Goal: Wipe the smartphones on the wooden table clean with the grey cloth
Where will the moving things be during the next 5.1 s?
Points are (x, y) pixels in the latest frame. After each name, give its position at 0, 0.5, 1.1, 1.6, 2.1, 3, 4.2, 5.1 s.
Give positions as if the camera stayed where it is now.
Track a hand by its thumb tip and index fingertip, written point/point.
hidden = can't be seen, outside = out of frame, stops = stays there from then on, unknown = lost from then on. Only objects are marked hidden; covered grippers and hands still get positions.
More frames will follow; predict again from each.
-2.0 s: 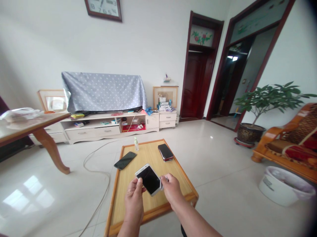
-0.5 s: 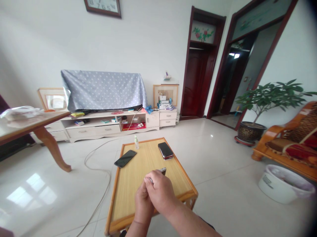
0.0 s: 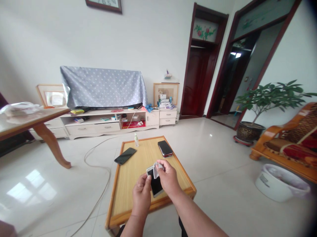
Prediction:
white smartphone: (155, 181) (147, 174) (155, 166) (160, 178) (157, 175) (156, 177) (149, 179) (150, 181)
grey cloth: (156, 170) (162, 183) (166, 164) (165, 170) (164, 166) (161, 167) (155, 179) (157, 184)
left hand: (152, 177)/(152, 175) (139, 174)/(139, 176) (149, 174)/(147, 175) (157, 179)/(149, 168) (157, 179)/(157, 175) (156, 180)/(156, 175) (146, 174)/(148, 174) (147, 175)/(148, 177)
right hand: (158, 165)/(157, 161) (162, 177)/(160, 179) (168, 160)/(165, 161) (165, 165)/(163, 167) (166, 161)/(164, 165) (163, 163)/(161, 167) (158, 174)/(156, 179) (158, 178)/(161, 185)

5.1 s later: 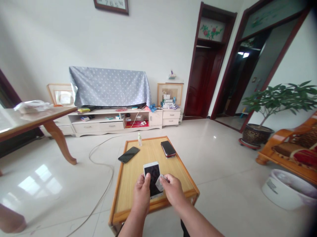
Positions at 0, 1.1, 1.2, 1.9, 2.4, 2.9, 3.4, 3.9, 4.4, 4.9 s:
white smartphone: (154, 180) (160, 185) (162, 180) (164, 179) (164, 179) (162, 178) (160, 180) stops
grey cloth: (160, 183) (167, 174) (170, 173) (176, 174) (179, 175) (179, 175) (175, 175) (168, 177) (168, 177) (151, 186)
left hand: (150, 174)/(152, 176) (160, 181)/(155, 173) (163, 188)/(155, 172) (163, 188)/(157, 177) (160, 188)/(158, 178) (158, 189)/(157, 178) (157, 192)/(149, 175) (154, 193)/(147, 178) (153, 195)/(147, 180) (150, 196)/(146, 180)
right hand: (161, 177)/(164, 185) (167, 169)/(167, 173) (170, 169)/(170, 173) (175, 169)/(174, 174) (179, 171)/(177, 172) (178, 173)/(177, 173) (173, 173)/(173, 172) (171, 174)/(169, 171) (172, 173)/(170, 170) (152, 193)/(150, 185)

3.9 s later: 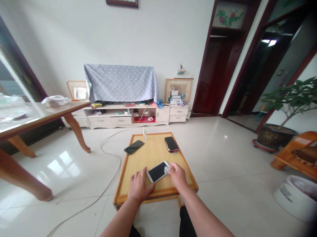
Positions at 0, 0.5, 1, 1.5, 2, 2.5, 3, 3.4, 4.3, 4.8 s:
grey cloth: (167, 169) (166, 170) (149, 176) (155, 168) (154, 167) (150, 172) (163, 166) (164, 169) (148, 173) (156, 172)
right hand: (170, 167)/(169, 164) (170, 166)/(169, 164) (150, 181)/(149, 175) (151, 174)/(150, 172) (151, 172)/(151, 167) (151, 176)/(150, 170) (157, 175)/(158, 169) (161, 174)/(161, 170) (146, 180)/(144, 174) (155, 179)/(154, 174)

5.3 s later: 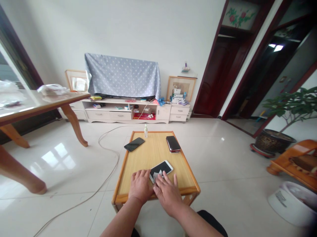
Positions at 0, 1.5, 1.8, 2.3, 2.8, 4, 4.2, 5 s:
white smartphone: (161, 171) (159, 171) (161, 169) (161, 170) (161, 171) (160, 171) (160, 170) (156, 167)
grey cloth: (157, 176) (166, 164) (152, 171) (158, 170) (162, 172) (178, 168) (177, 169) hidden
left hand: (154, 182)/(152, 171) (153, 182)/(149, 168) (151, 179)/(148, 167) (154, 181)/(149, 168) (154, 182)/(149, 169) (154, 182)/(149, 169) (152, 181)/(149, 169) (149, 178)/(148, 166)
right hand: (159, 181)/(156, 175) (163, 168)/(160, 167) (152, 174)/(148, 170) (159, 175)/(156, 170) (162, 179)/(158, 174) (175, 174)/(175, 168) (176, 173)/(174, 164) (161, 176)/(159, 164)

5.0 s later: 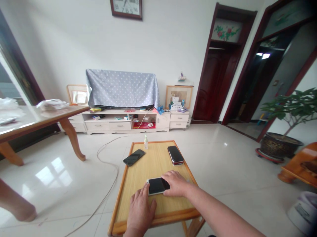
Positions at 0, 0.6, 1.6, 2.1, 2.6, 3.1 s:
white smartphone: (158, 186) (157, 182) (174, 150) stops
left hand: (151, 201)/(149, 185) (149, 183)/(148, 177) (147, 171)/(146, 170) stops
right hand: (165, 196)/(161, 181) (162, 193)/(160, 175) (173, 153)/(179, 151) (170, 153)/(176, 148) (169, 153)/(176, 151) (170, 150)/(177, 149)

